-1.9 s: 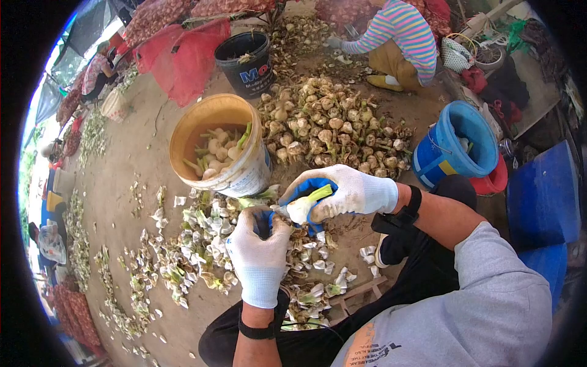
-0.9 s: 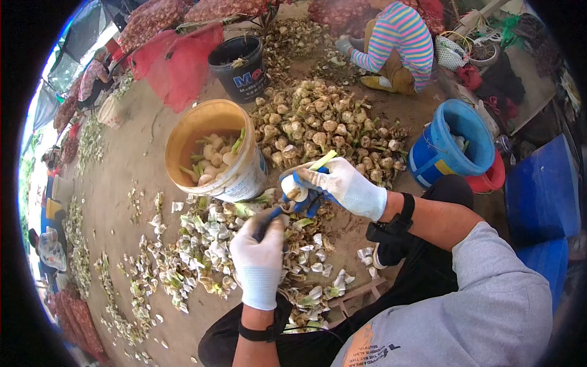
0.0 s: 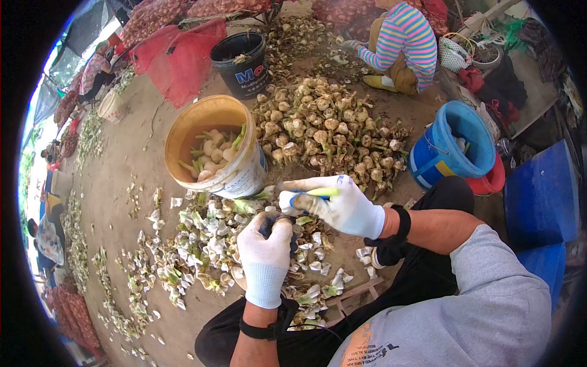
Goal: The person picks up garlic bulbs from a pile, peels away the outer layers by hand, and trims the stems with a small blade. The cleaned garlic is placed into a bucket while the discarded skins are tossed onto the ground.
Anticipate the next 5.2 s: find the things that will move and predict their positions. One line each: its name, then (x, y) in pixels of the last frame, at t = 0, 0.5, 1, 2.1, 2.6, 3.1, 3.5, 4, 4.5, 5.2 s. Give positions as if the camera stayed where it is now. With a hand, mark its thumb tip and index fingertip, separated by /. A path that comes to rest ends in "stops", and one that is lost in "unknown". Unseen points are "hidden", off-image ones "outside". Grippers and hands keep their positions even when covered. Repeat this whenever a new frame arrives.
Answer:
garlic bulb with thin green stem: (292, 202) (300, 204) (302, 210) (306, 184) (290, 207) (288, 183) (257, 172) hidden hidden hidden
garlic bulb with thick green stem: hidden hidden hidden hidden hidden hidden hidden (358, 192) (344, 190) (313, 187)
small blue-handled knife: (270, 225) (258, 220) (286, 227) (247, 218) (273, 231) (254, 226) (270, 247) (277, 235) (295, 234) (297, 241)
left hand: (282, 218)/(285, 222) (270, 220)/(266, 206) (292, 231)/(287, 217) (260, 213)/(261, 210) (282, 222)/(278, 218) (259, 223)/(255, 223) (272, 250)/(257, 250) (275, 232)/(266, 222) (293, 239)/(283, 223) (300, 243)/(287, 233)
right hand: (296, 203)/(286, 186) (304, 208)/(285, 180) (303, 216)/(277, 186) (307, 185)/(296, 178) (294, 189)/(288, 193) (302, 167)/(294, 171) (264, 157)/(262, 159) (362, 144)/(364, 150) (350, 202)/(342, 191) (309, 188)/(310, 190)

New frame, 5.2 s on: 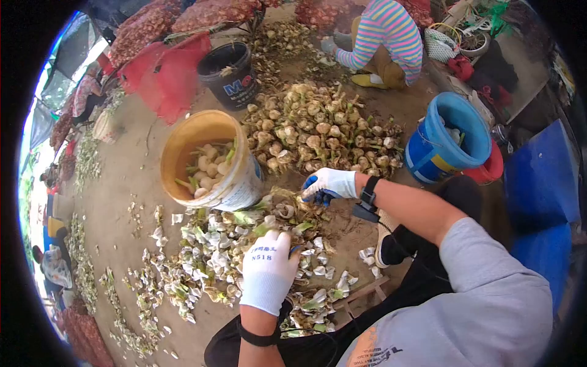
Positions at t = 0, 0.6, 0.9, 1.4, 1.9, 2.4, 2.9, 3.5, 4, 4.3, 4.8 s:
garlic bulb with thick green stem: (306, 195) (279, 208) (278, 189) (277, 208) (288, 203) (289, 188) (297, 177) (287, 212) (287, 221) (278, 223) (280, 197)
small blue-handled knife: (294, 250) (284, 235) (280, 223) (263, 216) (263, 231) (263, 235) (230, 231) (276, 231) (270, 236) (261, 238) (236, 236)
left hand: (298, 253)/(284, 244) (285, 238)/(277, 237) (284, 230)/(273, 237) (256, 210)/(254, 206) (267, 217)/(262, 206) (257, 212)/(251, 202) (224, 218)/(216, 209) (281, 229)/(270, 213) (272, 234)/(266, 227) (271, 236)/(262, 229) (250, 231)/(245, 227)
right hand: (304, 196)/(306, 198) (291, 230)/(269, 191) (288, 217)/(271, 175) (288, 229)/(271, 183) (294, 179)/(276, 188) (295, 174)/(277, 184) (295, 169)/(280, 160) (295, 226)/(270, 189) (291, 237)/(270, 205) (286, 229)/(272, 200) (293, 188)/(287, 181)

